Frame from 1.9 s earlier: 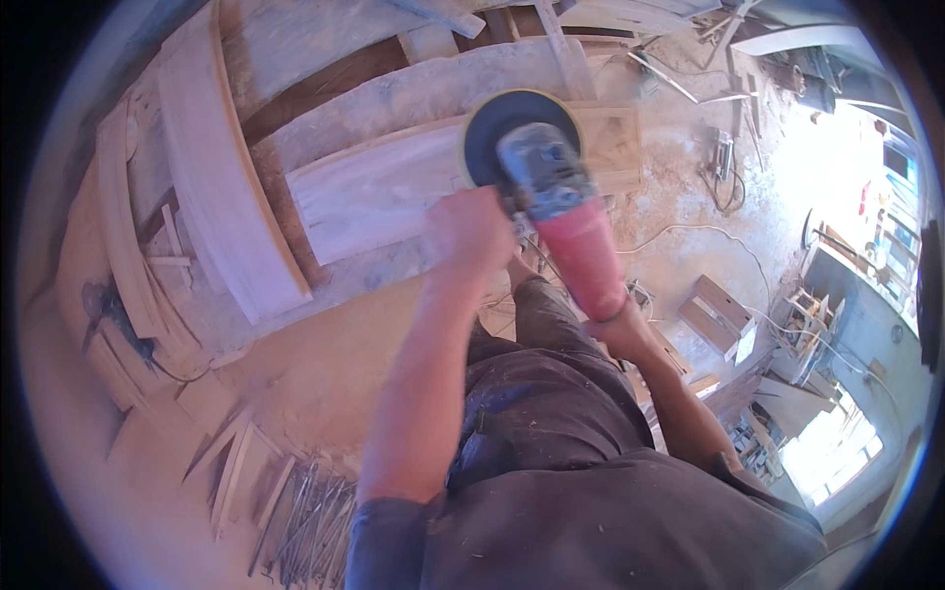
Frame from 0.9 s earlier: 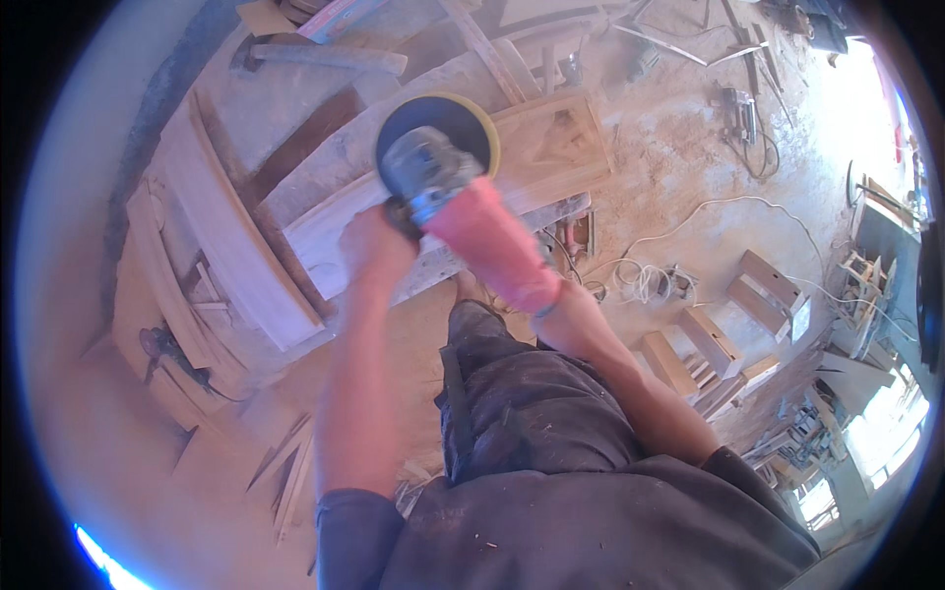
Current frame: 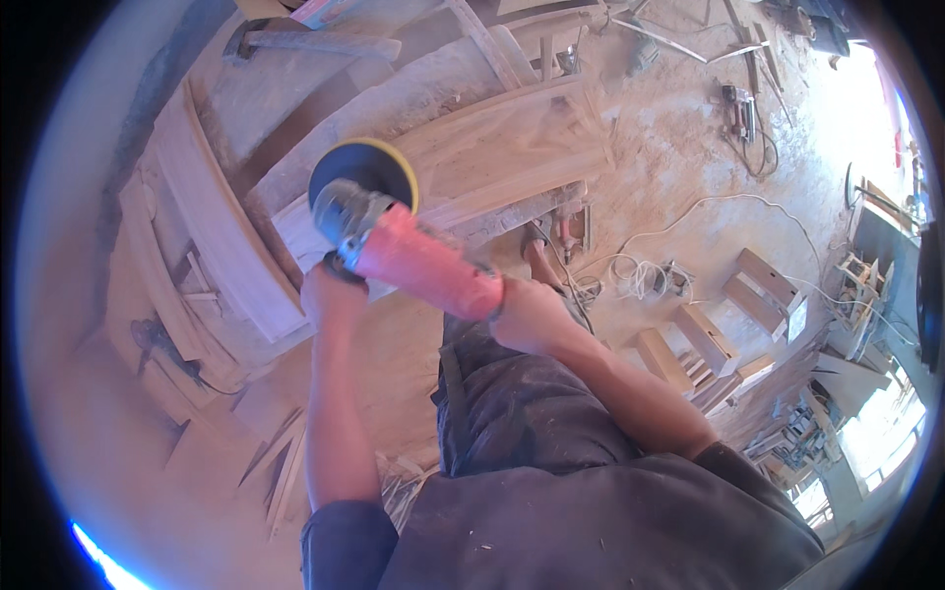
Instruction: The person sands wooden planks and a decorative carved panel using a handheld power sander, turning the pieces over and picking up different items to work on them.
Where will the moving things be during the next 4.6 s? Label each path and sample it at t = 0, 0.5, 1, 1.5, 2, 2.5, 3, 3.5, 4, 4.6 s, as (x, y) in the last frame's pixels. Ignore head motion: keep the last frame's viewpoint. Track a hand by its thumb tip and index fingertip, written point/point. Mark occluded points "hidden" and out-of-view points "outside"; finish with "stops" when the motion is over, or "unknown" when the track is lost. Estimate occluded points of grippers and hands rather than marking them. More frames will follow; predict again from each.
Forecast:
red handheld disc sander: (384, 239) (560, 234) (501, 263) (453, 254) (571, 180) (395, 205) (410, 270) (395, 259) (383, 393) (385, 416)
left hand: (365, 274)/(351, 265) (487, 245)/(475, 240) (449, 288)/(436, 278) (407, 276)/(396, 269) (488, 183)/(489, 176) (336, 244)/(338, 238) (360, 306)/(357, 298) (352, 307)/(350, 298) (399, 452)/(398, 450) (411, 456)/(414, 453)
right hand: (507, 316)/(502, 297) (592, 337)/(596, 319) (557, 349)/(563, 330) (532, 336)/(542, 317) (587, 309)/(596, 307) (479, 311)/(494, 296) (485, 345)/(497, 326) (491, 349)/(502, 339) (448, 197)/(403, 143) (445, 198)/(440, 163)

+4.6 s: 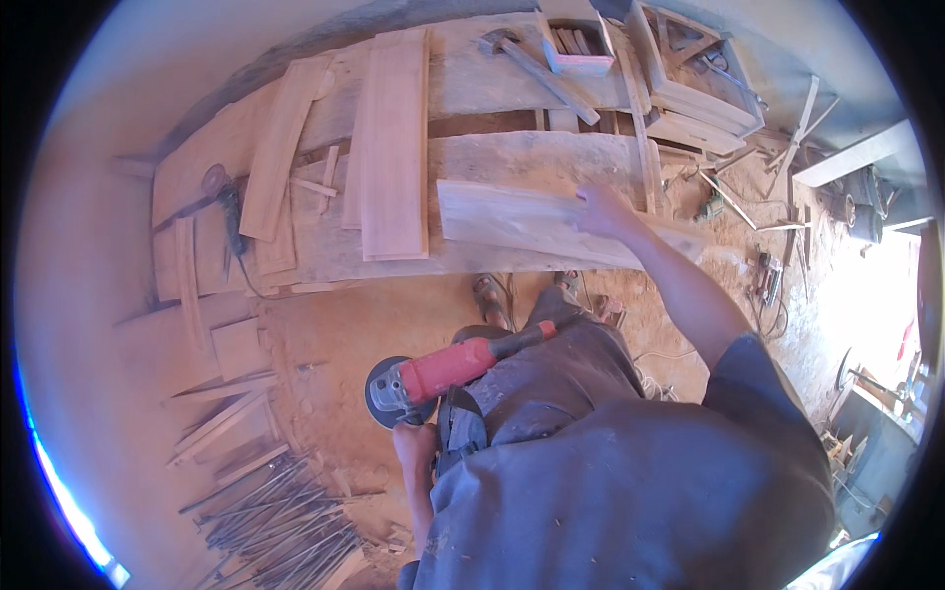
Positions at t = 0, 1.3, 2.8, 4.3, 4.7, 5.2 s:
red handheld disc sander: (424, 378) (440, 303) (536, 231) (605, 269) (627, 260) (524, 238)
wooden panel with one carved face: (569, 226) (518, 185) stops
left hand: (428, 426)/(429, 426) (403, 338)/(400, 333) (477, 244)/(477, 243) (550, 268)/(549, 269) (572, 254)/(572, 255) (464, 250)/(466, 248)
right hand: (581, 226)/(587, 203) (514, 359)/(513, 334) (577, 312)/(586, 309) (621, 355)/(632, 351) (634, 354)/(641, 355) (562, 327)/(575, 323)

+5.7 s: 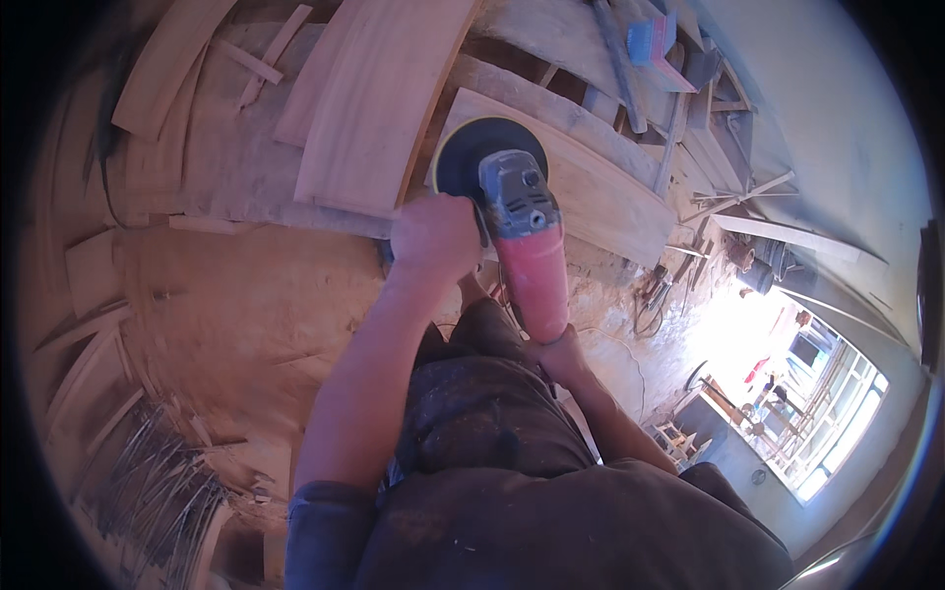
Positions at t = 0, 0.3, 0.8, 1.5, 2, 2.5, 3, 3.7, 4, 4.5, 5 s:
red handheld disc sander: (527, 236) (542, 259) (515, 184) (642, 275) (612, 263) (497, 205) (635, 271) (553, 205) (501, 256) (395, 394) (379, 394)
wooden panel with one carved face: (571, 181) (571, 181) (571, 181) (571, 181) (571, 181) (571, 181) (571, 181) (571, 181) (571, 181) (575, 190) (599, 155)
left hand: (460, 228)/(458, 228) (478, 241)/(475, 241) (450, 170)/(444, 158) (627, 246)/(620, 244) (583, 234)/(575, 233) (442, 205)/(434, 190) (618, 241)/(608, 240) (511, 204)/(491, 198) (452, 301)/(440, 289) (410, 454)/(411, 454) (397, 449)/(393, 451)
right hand: (526, 343)/(534, 343) (531, 351)/(538, 357) (516, 309)/(520, 306) (594, 356)/(595, 360) (573, 352)/(573, 356) (516, 318)/(512, 300) (592, 354)/(592, 360) (583, 307)/(576, 289) (587, 342)/(568, 314) (591, 238)/(585, 179) (647, 166)/(628, 141)

